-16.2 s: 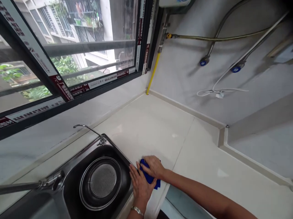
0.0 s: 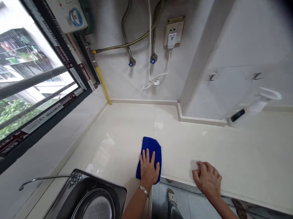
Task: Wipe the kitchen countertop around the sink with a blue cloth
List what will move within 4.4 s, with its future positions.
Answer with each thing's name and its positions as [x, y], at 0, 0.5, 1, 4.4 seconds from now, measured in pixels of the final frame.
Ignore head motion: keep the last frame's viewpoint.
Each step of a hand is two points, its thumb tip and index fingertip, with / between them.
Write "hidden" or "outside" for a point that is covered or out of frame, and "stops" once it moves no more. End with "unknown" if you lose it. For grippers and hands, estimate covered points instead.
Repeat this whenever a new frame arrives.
blue cloth: [150, 158] [120, 147] [84, 158] [146, 141]
left hand: [157, 163]/[154, 151] [125, 148]/[123, 141] [90, 156]/[83, 154] [153, 146]/[148, 139]

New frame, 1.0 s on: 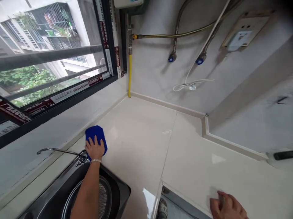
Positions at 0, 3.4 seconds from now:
blue cloth: [96, 141] [161, 145]
left hand: [101, 141]/[95, 137] [168, 153]/[164, 143]
right hand: [217, 199]/[220, 193] [215, 192]/[216, 182]

